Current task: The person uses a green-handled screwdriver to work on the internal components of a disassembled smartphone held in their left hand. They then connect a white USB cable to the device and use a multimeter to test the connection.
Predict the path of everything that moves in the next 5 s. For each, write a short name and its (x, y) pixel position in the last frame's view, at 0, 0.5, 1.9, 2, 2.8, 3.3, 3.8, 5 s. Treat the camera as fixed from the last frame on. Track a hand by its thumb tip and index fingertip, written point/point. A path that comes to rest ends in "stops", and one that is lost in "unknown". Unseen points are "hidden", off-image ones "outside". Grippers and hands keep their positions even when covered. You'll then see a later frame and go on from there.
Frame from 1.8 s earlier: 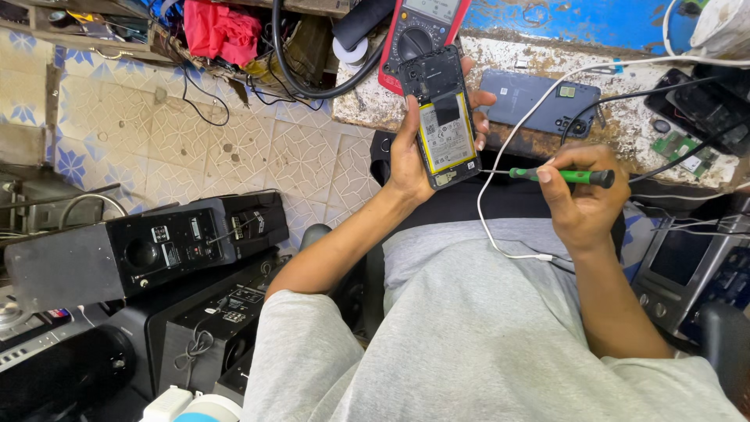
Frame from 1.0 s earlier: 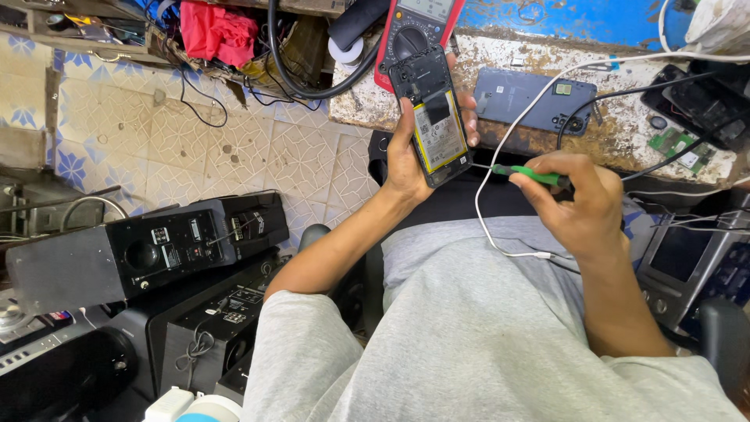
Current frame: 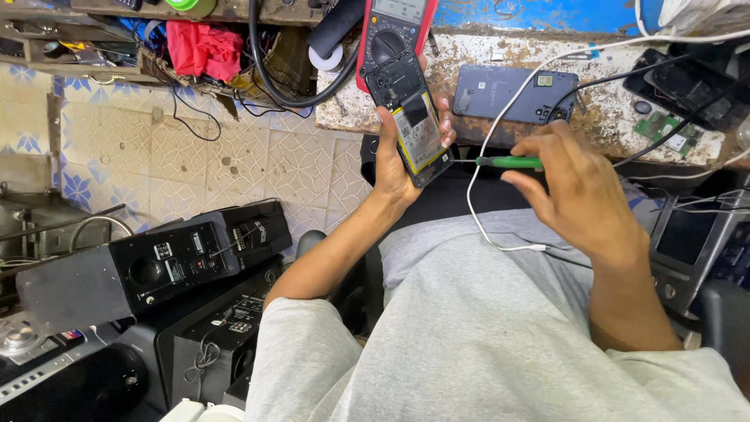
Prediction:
opened black smartphone with exposed battery: (410, 120) (409, 121) (409, 121) (410, 120) (406, 121) (410, 122) (427, 126) (427, 127)
green-handled screwdriver: (517, 162) (517, 158) (519, 161) (521, 159) (518, 164) (539, 147) (499, 86) (489, 93)
left hand: (380, 110)/(422, 63) (379, 108)/(421, 63) (379, 109)/(421, 63) (381, 109)/(420, 63) (374, 108)/(416, 62) (384, 102)/(434, 67) (422, 106)/(458, 87) (427, 107)/(451, 87)
right hand: (506, 177)/(523, 150) (510, 161)/(534, 153) (517, 170)/(525, 154) (514, 166)/(529, 154) (506, 175)/(521, 157) (554, 140)/(561, 136) (488, 89)/(494, 91) (489, 99)/(468, 84)

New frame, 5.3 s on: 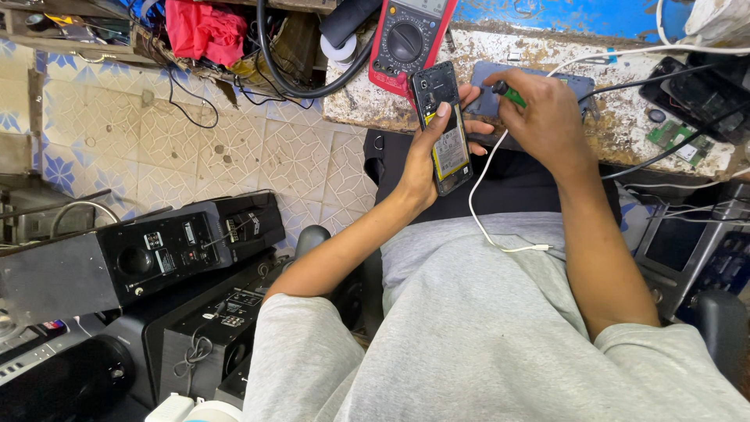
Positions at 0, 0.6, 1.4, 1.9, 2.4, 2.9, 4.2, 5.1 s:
green-handled screwdriver: (510, 94) (505, 94) (539, 80) (538, 81) (545, 88) (561, 90) (549, 112) (552, 110)
left hand: (445, 107)/(469, 88) (446, 107)/(470, 89) (443, 111)/(464, 90) (444, 111)/(463, 90) (444, 110)/(467, 90) (443, 110)/(491, 89) stops
right hand: (506, 101)/(489, 87) (497, 100)/(489, 88) (516, 68)/(506, 79) (549, 67)/(533, 73) (565, 76)/(543, 81) (596, 73)/(573, 82) (568, 108)/(555, 104) (575, 105)/(560, 102)

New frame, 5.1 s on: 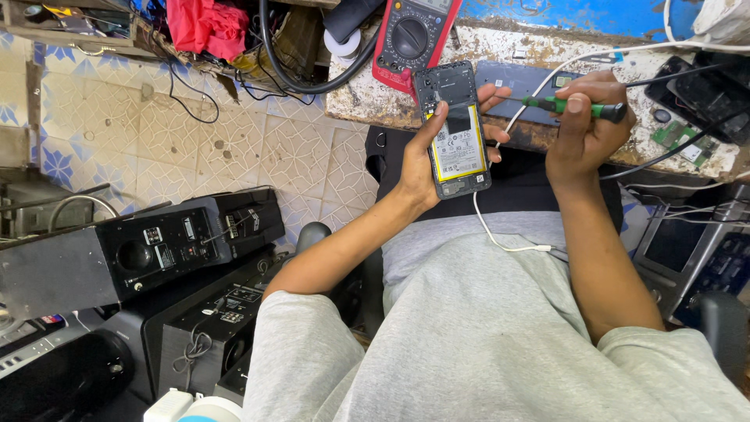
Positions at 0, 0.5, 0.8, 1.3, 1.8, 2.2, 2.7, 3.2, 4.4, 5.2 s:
green-handled screwdriver: (558, 105) (546, 100) (593, 118) (592, 111) (591, 111) (585, 112) (575, 117) (573, 116) (604, 122) (599, 131)
left hand: (443, 104)/(495, 86) (455, 115)/(507, 91) (444, 107)/(506, 86) (442, 110)/(510, 89) (442, 108)/(511, 88) (447, 112)/(511, 90) (441, 108)/(506, 87) (442, 108)/(506, 87) (442, 117)/(518, 94) (425, 106)/(517, 89)
right hand: (581, 100)/(566, 97) (526, 88)/(524, 87) (623, 103)/(582, 107) (618, 104)/(591, 102) (619, 106)/(588, 105) (607, 109)/(583, 104) (594, 119)/(576, 109) (590, 120)/(574, 106) (637, 129)/(607, 112) (627, 142)/(599, 119)

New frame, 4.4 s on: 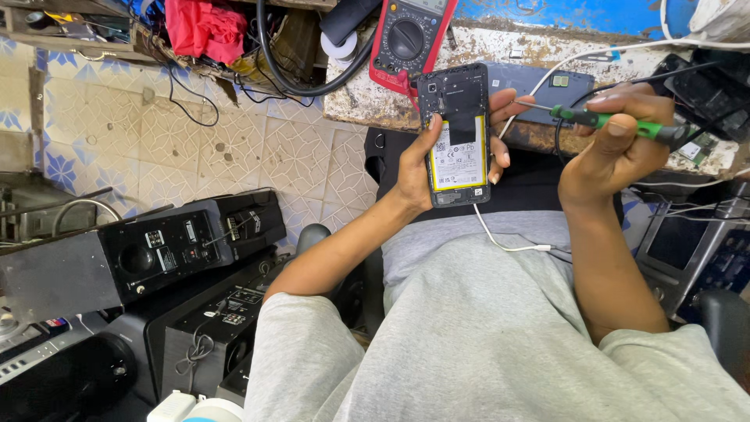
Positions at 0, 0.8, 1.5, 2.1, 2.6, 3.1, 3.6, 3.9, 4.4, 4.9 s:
opened black smartphone with exposed battery: (456, 135) (456, 134) (459, 136) (464, 145) (470, 150) (469, 149) (473, 153) (468, 149) stops
green-handled screwdriver: (598, 121) (593, 130) (581, 132) (592, 128) (593, 129) (595, 128) (606, 129) (590, 127) (591, 127) (586, 122)
left hand: (436, 117)/(512, 93) (419, 106)/(512, 89) (411, 106)/(512, 89) (456, 127)/(507, 112) (462, 131)/(513, 132) (464, 129)/(517, 137) (468, 135)/(520, 144) (464, 132)/(508, 123) (462, 132)/(504, 106) (447, 121)/(512, 130)
right hand: (629, 127)/(601, 110) (620, 140)/(593, 118) (608, 141)/(597, 122) (621, 137)/(608, 116) (621, 139)/(607, 118) (624, 139)/(611, 117) (639, 139)/(628, 117) (612, 133)/(614, 115) (616, 132)/(613, 116) (606, 125)/(606, 114)

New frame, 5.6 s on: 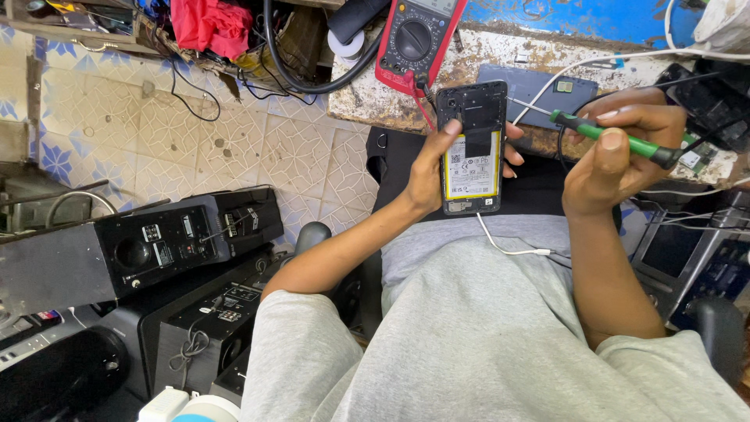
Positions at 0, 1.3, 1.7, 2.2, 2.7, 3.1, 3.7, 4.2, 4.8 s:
green-handled screwdriver: (591, 129) (530, 147) (528, 143) (521, 145) (521, 146) (519, 147) (521, 143) (517, 139) (523, 133)
left hand: (456, 123)/(512, 132) (463, 134)/(515, 133) (463, 133)/(514, 132) (463, 135)/(510, 131) (470, 136)/(498, 125) (469, 133)/(499, 120) (465, 128)/(484, 126) (461, 126)/(478, 113) (464, 126)/(481, 127)
right hand: (614, 133)/(613, 120) (547, 146)/(547, 137) (545, 142)/(545, 134) (533, 142)/(533, 137) (526, 143)/(527, 138) (505, 143)/(526, 132) (513, 148)/(544, 131) (514, 151)/(537, 128) (522, 126)/(543, 131)

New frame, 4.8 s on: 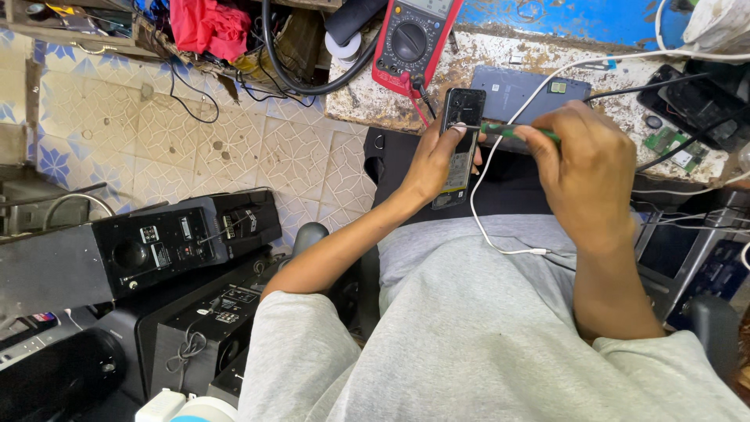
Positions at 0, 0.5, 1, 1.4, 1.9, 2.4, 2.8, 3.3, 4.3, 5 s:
opened black smartphone with exposed battery: (459, 149) (456, 148) (460, 149) (460, 149) (459, 151) (457, 152) (457, 151) (457, 149) (460, 143) (439, 133)
green-handled screwdriver: (519, 134) (516, 136) (519, 137) (520, 139) (520, 133) (514, 134) (509, 133) (506, 133) (570, 106) (538, 104)
left hand: (461, 127)/(478, 129) (457, 126)/(469, 130) (461, 128)/(479, 134) (463, 129)/(476, 134) (462, 128)/(482, 136) (460, 128)/(484, 137) (459, 127)/(484, 138) (459, 129)/(470, 129) (456, 117)/(485, 118) (420, 113)/(465, 97)
right hand: (518, 126)/(539, 132) (509, 138)/(534, 138) (521, 145)/(529, 127) (520, 146)/(528, 130) (514, 132)/(535, 135) (506, 144)/(531, 138) (506, 146)/(517, 127) (501, 137)/(504, 125) (562, 106)/(581, 100) (538, 98)/(544, 96)

